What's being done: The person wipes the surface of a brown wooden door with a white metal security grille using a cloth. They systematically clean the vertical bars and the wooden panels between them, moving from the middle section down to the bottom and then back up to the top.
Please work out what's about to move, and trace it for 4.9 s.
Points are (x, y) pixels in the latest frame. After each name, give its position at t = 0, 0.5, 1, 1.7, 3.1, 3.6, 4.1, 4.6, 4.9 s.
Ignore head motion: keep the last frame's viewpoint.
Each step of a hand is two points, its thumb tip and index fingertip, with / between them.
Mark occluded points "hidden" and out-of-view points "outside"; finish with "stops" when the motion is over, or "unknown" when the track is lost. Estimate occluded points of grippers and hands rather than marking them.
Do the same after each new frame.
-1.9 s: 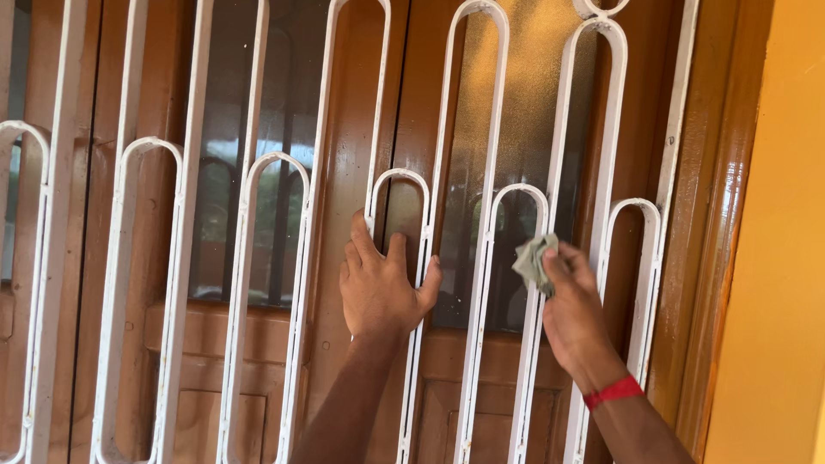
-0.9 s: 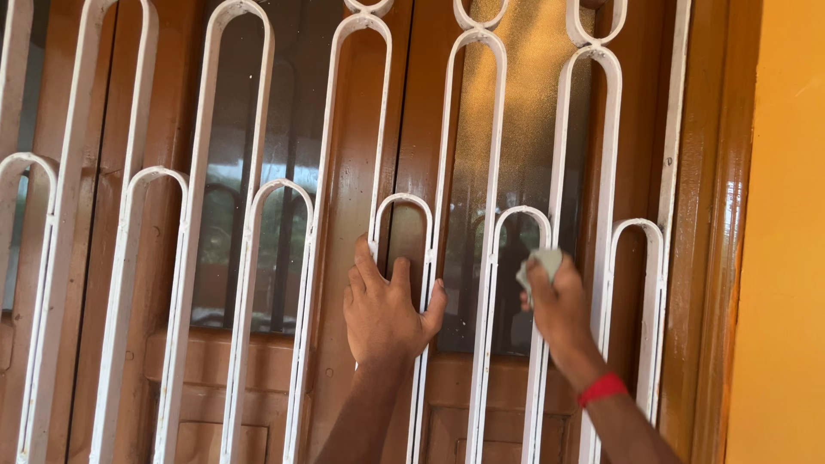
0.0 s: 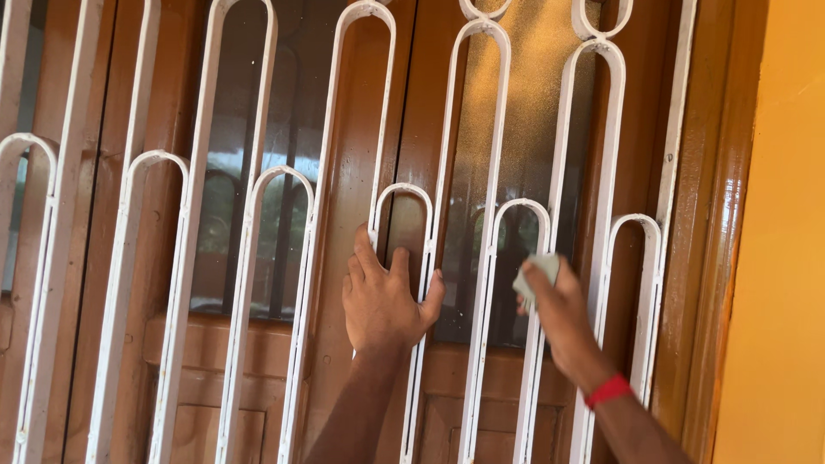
pale green folded cloth: (535, 275) (535, 283) (540, 283) (535, 254) (521, 390) (525, 370) outside (526, 353) (521, 391)
right hand: (526, 265)/(523, 270) (522, 273)/(520, 279) (568, 251)/(527, 266) (526, 236)/(527, 246) (510, 360)/(532, 361) (513, 340)/(516, 351) (500, 461)/outside (513, 320)/(516, 335) (510, 363)/(513, 374)

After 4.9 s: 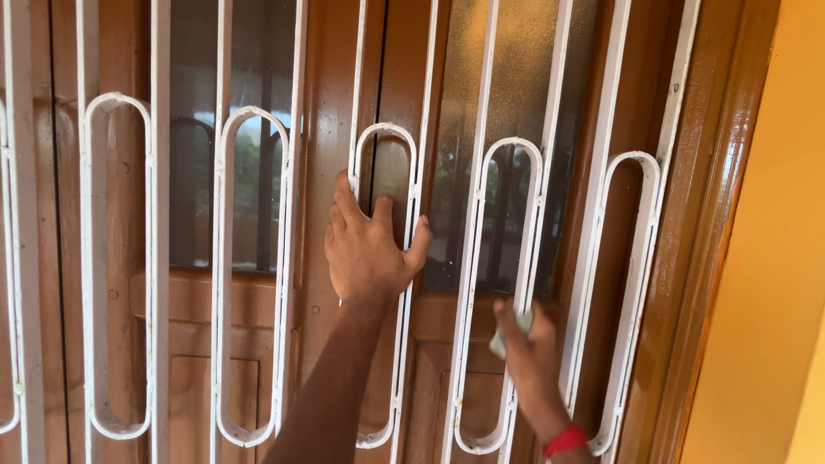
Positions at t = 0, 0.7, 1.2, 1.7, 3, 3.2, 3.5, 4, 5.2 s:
pale green folded cloth: (509, 333) (509, 436) (515, 438) (523, 433) (458, 422) (457, 439) (469, 408) (455, 435) (456, 430)
right hand: (498, 306)/(502, 316) (502, 442)/(520, 419) (511, 435)/(530, 420) (507, 431)/(527, 410) (453, 415)/(460, 402) (472, 442)/(472, 423) (459, 411)/(464, 400) (474, 427)/(475, 401) (469, 418)/(474, 404)

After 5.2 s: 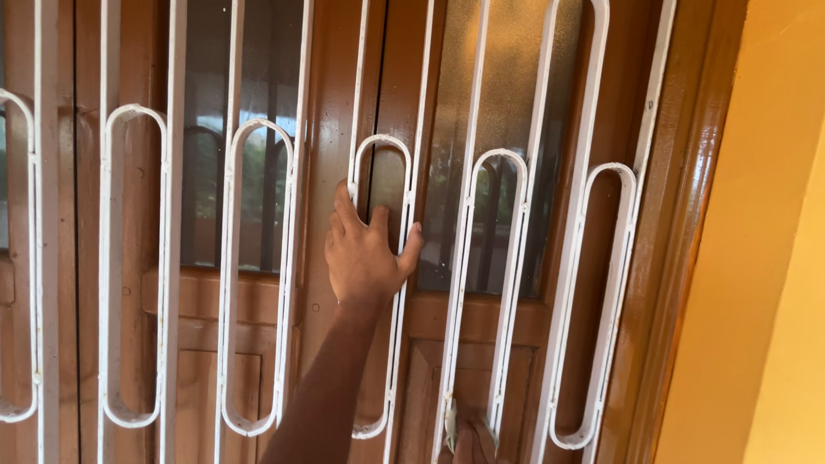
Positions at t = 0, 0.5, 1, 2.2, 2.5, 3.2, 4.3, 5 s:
pale green folded cloth: (450, 424) (455, 362) (448, 422) (461, 307) (452, 381) (449, 364) (468, 186) (470, 212)
right hand: (462, 412)/(468, 400) (455, 373)/(471, 363) (459, 434)/(460, 412) (468, 297)/(468, 300) (462, 367)/(464, 369) (461, 352)/(442, 347) (480, 171)/(459, 167) (483, 199)/(462, 191)

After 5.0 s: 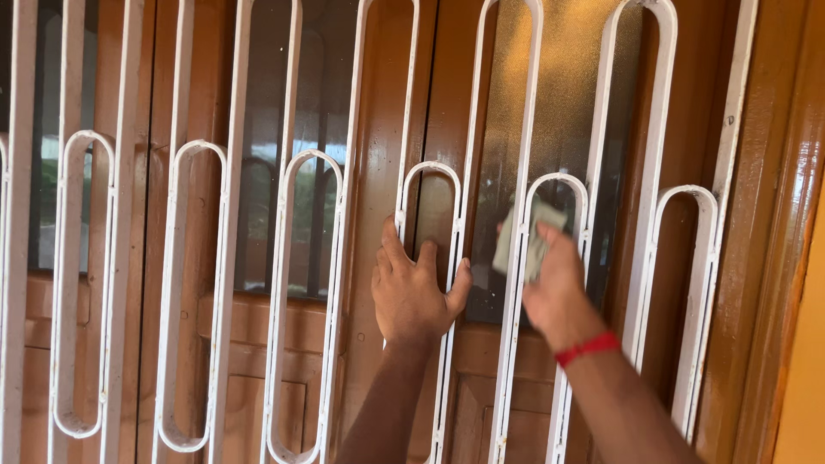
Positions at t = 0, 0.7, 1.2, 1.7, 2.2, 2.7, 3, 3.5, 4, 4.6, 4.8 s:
pale green folded cloth: (527, 238) (521, 296) (527, 235) (535, 272) (508, 223) (503, 274) (507, 326) (518, 339) (534, 264) (530, 244) (521, 314)
right hand: (542, 225)/(518, 217) (533, 287)/(509, 276) (543, 222)/(521, 212) (537, 271)/(535, 266) (514, 253)/(524, 202) (515, 309)/(512, 257) (507, 348)/(522, 299) (529, 322)/(505, 315) (538, 259)/(537, 249) (541, 223)/(528, 223) (528, 300)/(518, 297)

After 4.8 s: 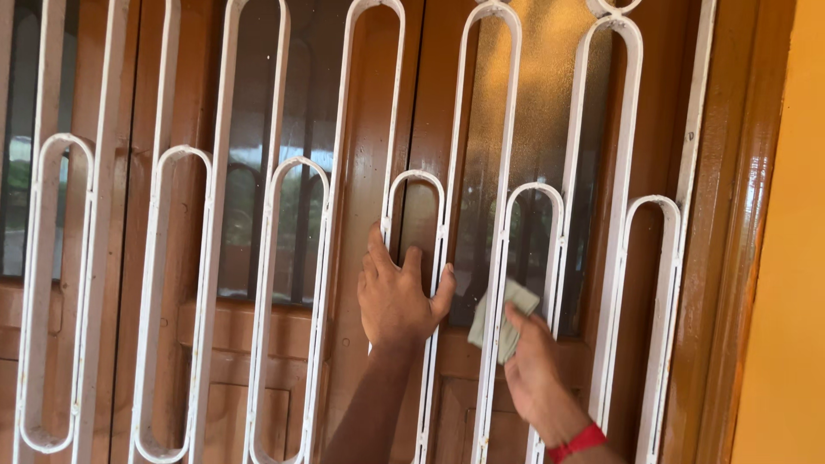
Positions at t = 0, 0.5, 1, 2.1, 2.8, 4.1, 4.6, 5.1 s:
pale green folded cloth: (501, 318) (506, 292) (510, 289) (509, 274) (500, 330) (470, 348) (482, 387) (483, 408)
right hand: (508, 304)/(499, 302) (519, 290)/(508, 277) (492, 293)/(508, 270) (514, 258)/(489, 261) (507, 308)/(482, 307) (484, 349)/(485, 343) (484, 443)/(472, 417) (488, 448)/(473, 426)

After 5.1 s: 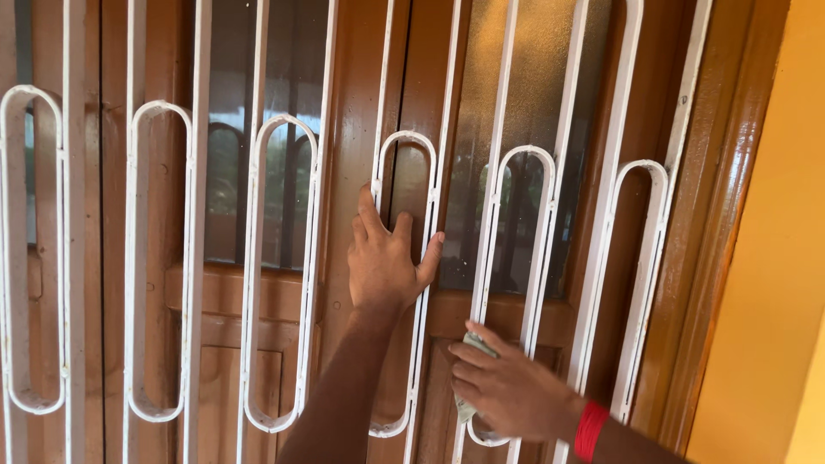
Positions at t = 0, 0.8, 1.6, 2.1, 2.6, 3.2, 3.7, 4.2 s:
pale green folded cloth: (472, 365) (474, 340) (499, 287) (488, 294) (485, 323) (477, 375) (475, 394) (483, 383)
right hand: (477, 400)/(462, 381) (477, 372)/(462, 348) (498, 289)/(490, 274) (498, 279)/(476, 276) (495, 307)/(475, 306) (487, 360)/(469, 356) (484, 374)/(478, 372) (481, 376)/(486, 367)

